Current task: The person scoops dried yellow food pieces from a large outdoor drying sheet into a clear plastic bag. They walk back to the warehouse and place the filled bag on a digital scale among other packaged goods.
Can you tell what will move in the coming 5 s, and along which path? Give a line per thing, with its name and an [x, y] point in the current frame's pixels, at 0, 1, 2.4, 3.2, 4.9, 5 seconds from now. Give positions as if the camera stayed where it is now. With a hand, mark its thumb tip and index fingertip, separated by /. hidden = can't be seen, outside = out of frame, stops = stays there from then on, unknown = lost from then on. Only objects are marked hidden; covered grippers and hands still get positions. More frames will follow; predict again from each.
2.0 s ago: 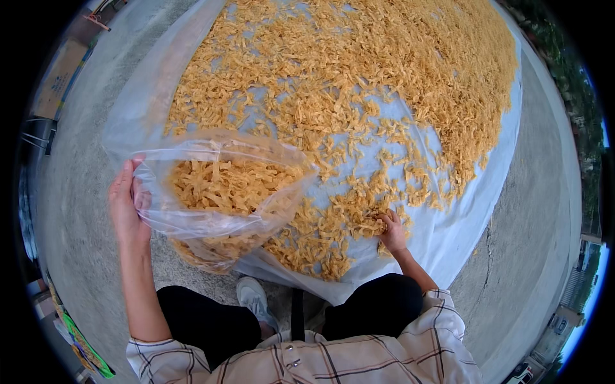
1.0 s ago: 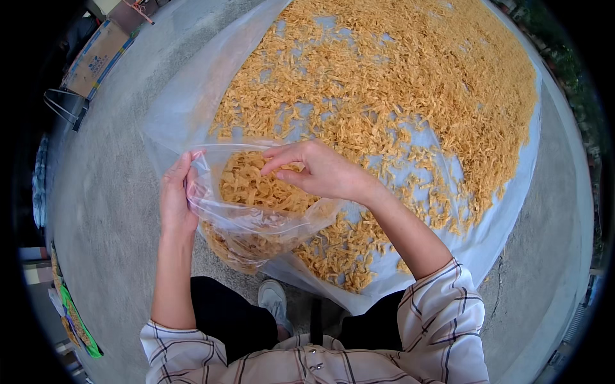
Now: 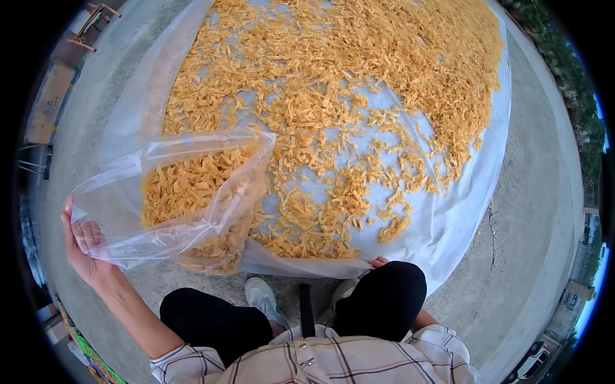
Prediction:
clear plastic bag: [184, 202] [185, 202] [177, 197] [151, 222] [300, 229] [299, 229]
large white drying sheet: [322, 110] [337, 97] [317, 70] [368, 50] stops
left hand: [61, 221]/[67, 204] [54, 241]/[56, 221] [101, 216]/[110, 219] [35, 249]/[51, 267] [197, 305]/[192, 307] [195, 308]/[191, 310]
right hand: [376, 276]/[368, 269] [385, 243]/[384, 242] [398, 278]/[391, 278] [303, 131]/[297, 145] [419, 292]/[415, 272] [418, 297]/[414, 278]

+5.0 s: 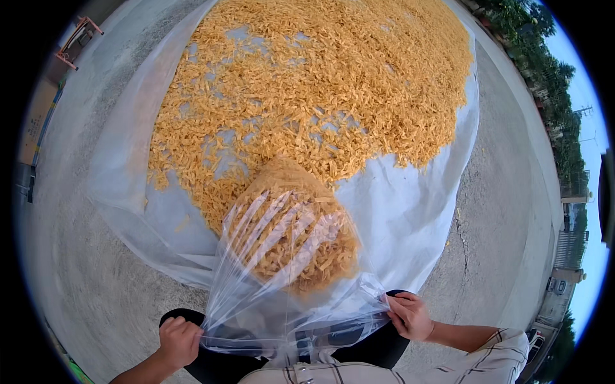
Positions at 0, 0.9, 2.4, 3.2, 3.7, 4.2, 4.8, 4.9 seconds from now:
clear plastic bag: [288, 261] [294, 280] outside [569, 296] [577, 205] [567, 188] [538, 195] [521, 183]
left hand: [202, 332]/[198, 334] [217, 325]/[229, 344] outside [564, 288]/[558, 302] [573, 217]/[572, 240] [573, 234]/[573, 245] [546, 266]/[549, 261] [532, 249]/[536, 248]
right hand: [393, 312]/[388, 296] [367, 325]/[361, 324] outside [578, 303]/[575, 307] [582, 216]/[579, 221] [561, 164]/[560, 171] [524, 152]/[521, 155] [508, 143]/[503, 142]

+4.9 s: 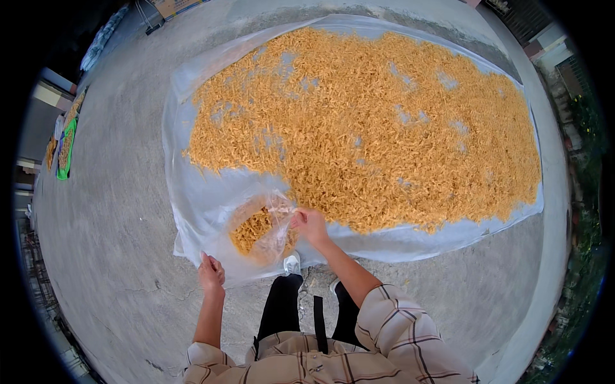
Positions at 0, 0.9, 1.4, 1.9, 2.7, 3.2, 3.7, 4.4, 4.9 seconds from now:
clear plastic bag: [256, 236] [297, 196] [299, 197] [287, 201] [289, 199] stops
handful of dried yellow pieces: hidden hidden [363, 183] [308, 183] hidden hidden hidden hidden hidden
handful of dried yellow pieces: hidden hidden hidden hidden hidden [345, 173] [291, 186] hidden hidden
left hand: [200, 253]/[211, 270] [271, 202]/[273, 215] [275, 200]/[277, 210] [268, 198]/[270, 205] [257, 203]/[258, 208] [264, 202]/[266, 204] [266, 203]/[267, 204] [257, 208]/[258, 208] [255, 205]/[255, 204]
right hand: [296, 219]/[294, 215] [349, 211]/[367, 188] [355, 192]/[364, 186] [314, 190]/[310, 176] [316, 209]/[319, 184] [340, 179]/[345, 172] [292, 200]/[288, 191] [308, 194]/[306, 179] [332, 195]/[336, 184]

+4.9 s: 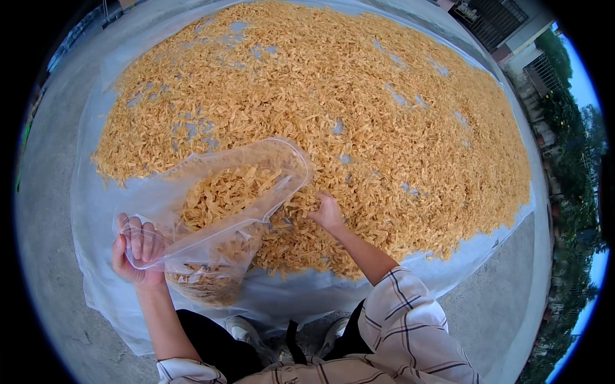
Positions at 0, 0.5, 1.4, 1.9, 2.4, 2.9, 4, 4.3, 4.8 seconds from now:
clear plastic bag: [219, 216] [230, 215] [201, 232] [212, 227] [223, 220] [227, 221] [216, 223] stops
handful of dried yellow pieces: hidden [383, 226] [217, 203] hidden hidden hidden hidden hidden hidden
left hand: [122, 234]/[126, 233] [131, 229]/[136, 230] [138, 228]/[144, 236] [125, 235]/[131, 239] [123, 234]/[127, 232] [128, 233]/[133, 232] [138, 222]/[145, 225] [132, 227]/[137, 220] [125, 229]/[129, 233]
right hand: [312, 216]/[318, 197] [379, 232]/[397, 219] [236, 220]/[226, 191] [363, 184]/[389, 167] [294, 249]/[292, 209] [342, 209]/[370, 178] [232, 233]/[220, 207] [331, 161]/[350, 137] [303, 218]/[287, 199]

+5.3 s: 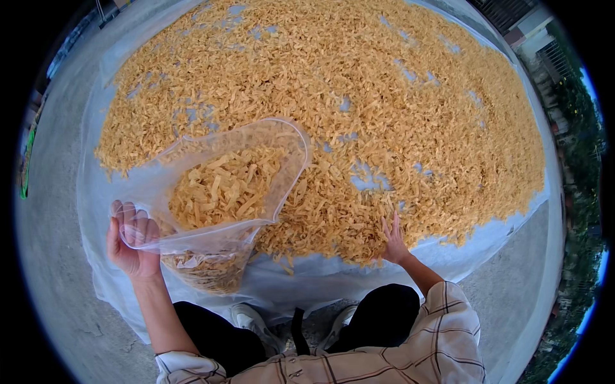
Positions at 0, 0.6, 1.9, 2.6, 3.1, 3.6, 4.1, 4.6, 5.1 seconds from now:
clear plastic bag: [219, 200] [213, 209] [217, 210] [207, 211] [225, 207] [232, 209] [225, 206] [225, 206] [233, 208]
handful of dried yellow pieces: hidden hidden hidden [334, 140] [207, 193] hidden hidden hidden hidden
left hand: [113, 217]/[118, 218] [117, 221]/[123, 220] [119, 218]/[124, 213] [120, 215]/[124, 212] [128, 216]/[137, 220] [117, 208]/[123, 204] [103, 215]/[108, 211] [106, 220]/[112, 206] [121, 213]/[126, 209]
right hand: [375, 248]/[380, 214] [339, 187]/[345, 171] [301, 251]/[285, 215] [322, 156]/[334, 137] [201, 229]/[192, 198] [329, 170]/[328, 150] [433, 230]/[461, 232] [372, 212]/[385, 187] [378, 197]/[386, 180]

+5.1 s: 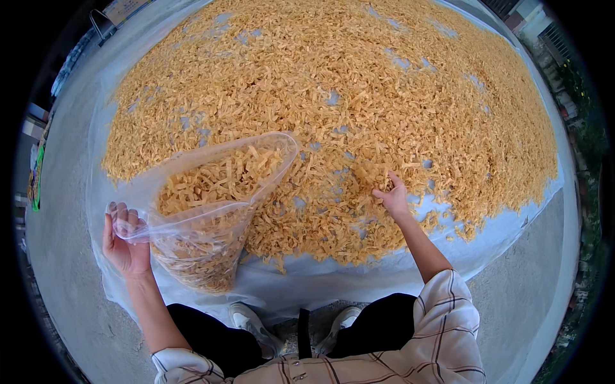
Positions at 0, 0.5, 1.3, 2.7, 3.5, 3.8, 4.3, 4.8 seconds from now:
clear plastic bag: [209, 206] [194, 213] [196, 216] [190, 217] [182, 222] [189, 218] [190, 214] [194, 207]
handful of dried yellow pieces: [377, 179] [185, 188] hidden hidden hidden hidden hidden hidden
left hand: [109, 212]/[114, 209] [123, 221]/[130, 221] [100, 214]/[105, 214] [102, 214]/[107, 211] [98, 217]/[104, 220] [99, 216]/[105, 219] [100, 213]/[106, 215] [101, 216]/[106, 209]
right hand: [374, 192]/[382, 173] [184, 199]/[185, 165] [336, 215]/[347, 176] [315, 155]/[323, 137] [206, 178]/[188, 154] [324, 216]/[326, 175] [307, 206]/[282, 187] [274, 186]/[266, 170]

